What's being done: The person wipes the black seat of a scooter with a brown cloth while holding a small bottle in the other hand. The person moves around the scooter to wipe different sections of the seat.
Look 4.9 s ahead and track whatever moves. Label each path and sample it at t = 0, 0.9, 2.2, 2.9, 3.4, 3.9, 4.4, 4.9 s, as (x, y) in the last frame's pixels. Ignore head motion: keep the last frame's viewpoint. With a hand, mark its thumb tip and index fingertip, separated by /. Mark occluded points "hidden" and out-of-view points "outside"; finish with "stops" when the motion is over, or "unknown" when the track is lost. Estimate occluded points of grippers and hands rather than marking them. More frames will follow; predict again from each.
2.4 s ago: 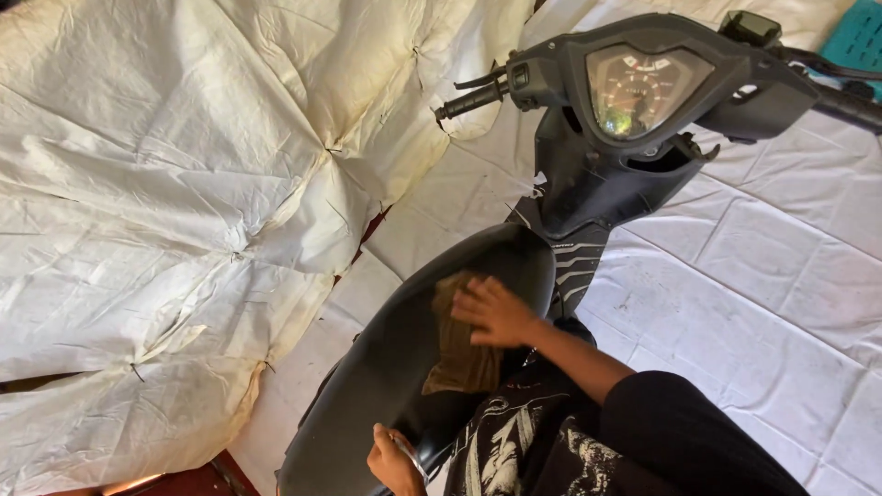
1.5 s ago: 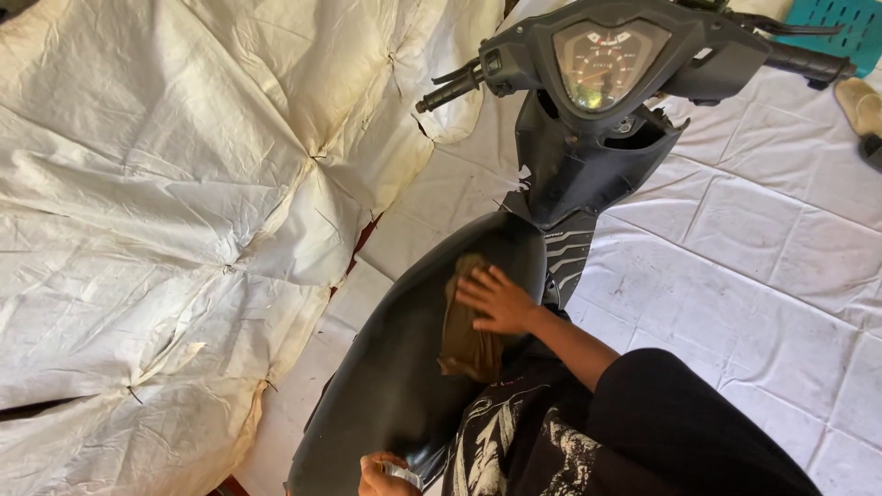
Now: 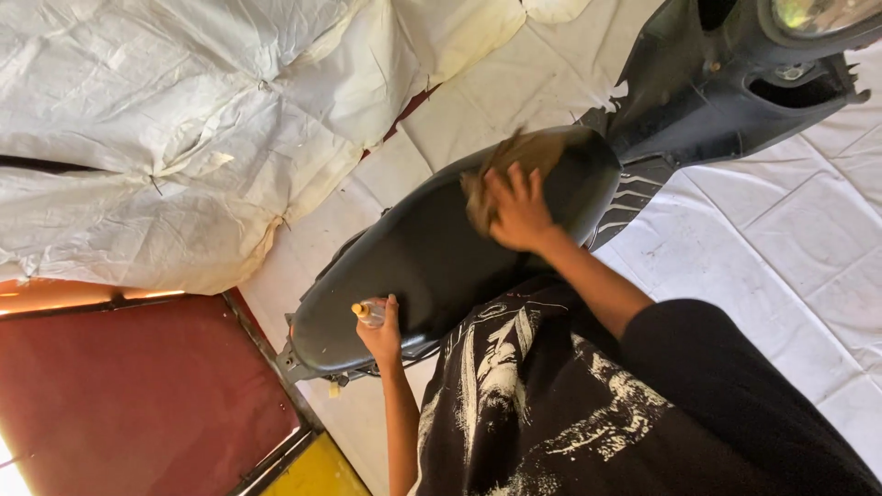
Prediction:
brown cloth: (513, 168) (557, 203) (518, 196) (529, 177) (548, 181) (560, 196) (563, 209) (597, 198)
small clear bottle with yellow cap: (371, 313) (358, 267) (389, 266) stops
left hand: (392, 297)/(386, 305) (379, 258)/(375, 263) (403, 252)/(393, 255) (400, 249)/(391, 253) (400, 250)/(392, 253) (403, 251)/(393, 253) (403, 249)/(393, 252) (399, 256)/(394, 260)
right hand: (492, 223)/(490, 188) (511, 249)/(513, 211) (500, 220)/(487, 186) (505, 180)/(513, 149) (530, 226)/(516, 189) (553, 255)/(530, 221) (559, 214)/(556, 176) (594, 195)/(620, 165)

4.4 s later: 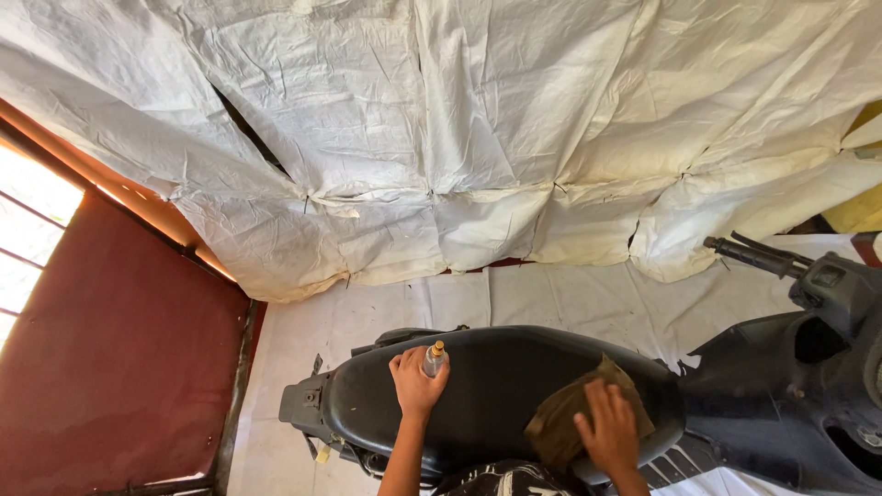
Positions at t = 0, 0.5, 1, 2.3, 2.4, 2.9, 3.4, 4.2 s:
brown cloth: (582, 413) (610, 422) (609, 427) (573, 402) (556, 399) (564, 411) (595, 391) (560, 393)
right hand: (576, 415)/(589, 382) (610, 418)/(642, 407) (580, 417)/(611, 399) (547, 407)/(565, 376) (534, 429)/(536, 389) (562, 417)/(558, 383) (602, 384)/(625, 363) (562, 379)/(576, 352)

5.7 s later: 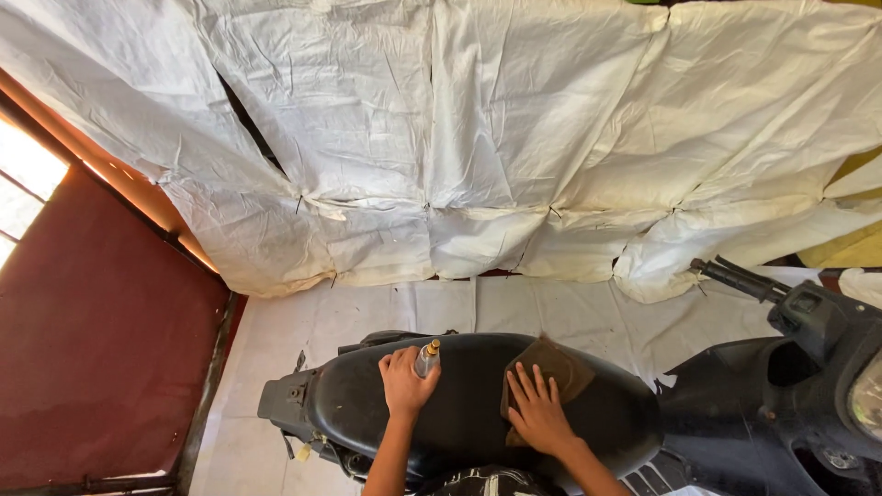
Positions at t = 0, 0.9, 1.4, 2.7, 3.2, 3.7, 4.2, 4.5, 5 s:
brown cloth: (546, 382) (538, 375) (541, 398) (556, 404) (571, 399) (556, 396) (549, 401) (545, 388) (525, 374)
right hand: (510, 411)/(512, 374) (504, 398)/(502, 366) (536, 384)/(548, 352) (552, 391)/(575, 368) (538, 398)/(560, 372) (512, 419)/(520, 381) (523, 416)/(525, 380) (501, 411)/(508, 371) (506, 403)/(497, 366)

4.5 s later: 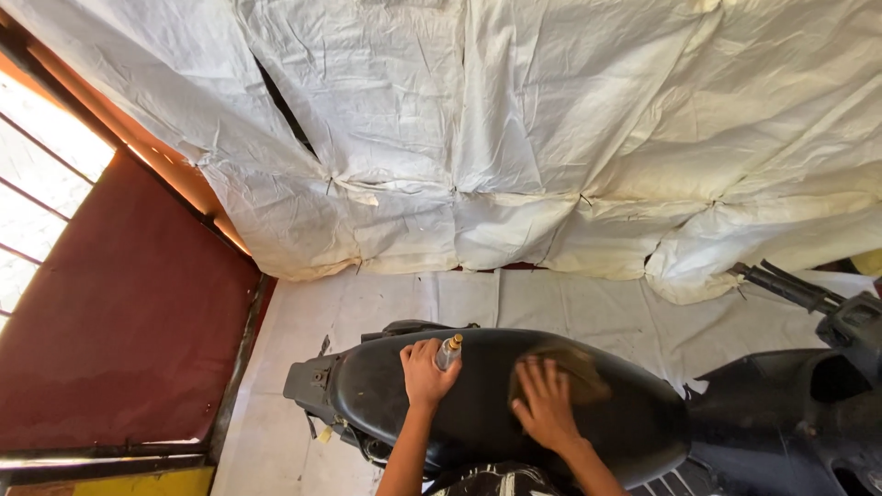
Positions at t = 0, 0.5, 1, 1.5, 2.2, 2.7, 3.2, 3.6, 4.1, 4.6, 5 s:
brown cloth: (560, 382) (539, 367) (540, 375) (544, 365) (532, 375) (575, 386) (594, 402) (580, 411) (597, 418) (620, 416) (611, 410)
right hand: (514, 403)/(523, 363) (520, 395)/(511, 358) (525, 367)/(535, 335) (518, 359)/(537, 334) (518, 380)/(525, 350) (577, 376)/(598, 358) (604, 398)/(627, 378) (588, 415)/(602, 384) (606, 413)/(625, 391) (579, 419)/(597, 388) (574, 414)/(591, 384)

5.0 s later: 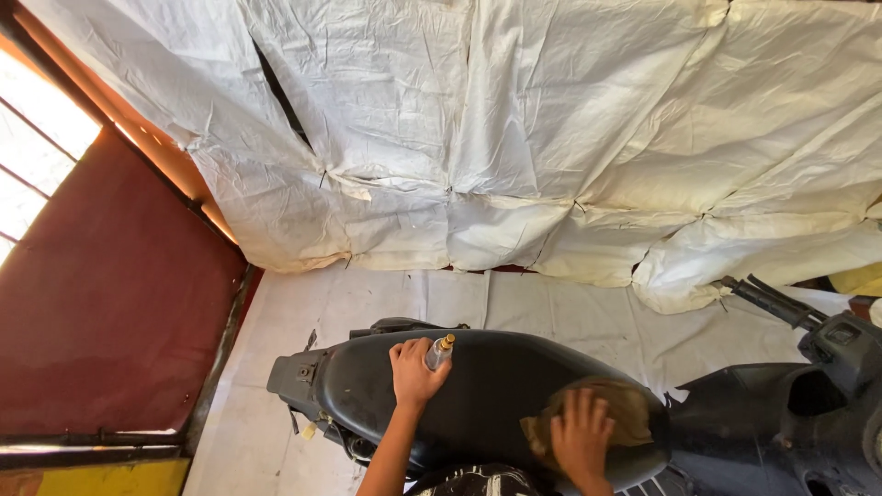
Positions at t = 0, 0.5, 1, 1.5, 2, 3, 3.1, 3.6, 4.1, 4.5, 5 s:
brown cloth: (590, 417) (583, 411) (582, 419) (578, 422) (603, 422) (591, 417) (589, 428) (610, 430) (608, 427) (606, 426) (574, 413)
right hand: (553, 420)/(572, 391) (540, 431)/(552, 397) (543, 444)/(551, 408) (576, 425)/(593, 398) (598, 414)/(624, 397) (556, 431)/(563, 398) (584, 424)/(603, 398) (604, 420)/(633, 408) (560, 426)/(583, 398) (564, 422)/(588, 396) (545, 431)/(550, 392)

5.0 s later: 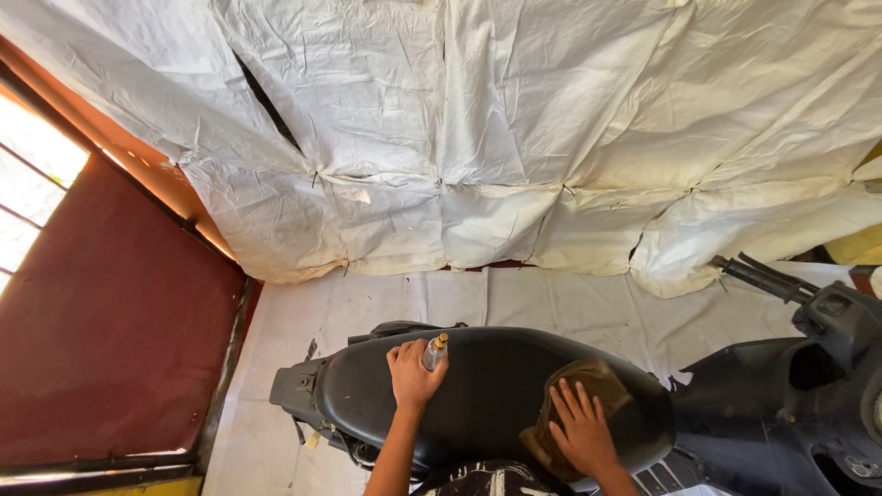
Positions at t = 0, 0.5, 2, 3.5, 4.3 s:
brown cloth: (579, 406) (564, 407) (543, 377) (572, 397) (569, 412)
right hand: (551, 426)/(553, 388) (553, 405)/(565, 373) (510, 399)/(513, 364) (582, 399)/(603, 376) (580, 416)/(595, 389)

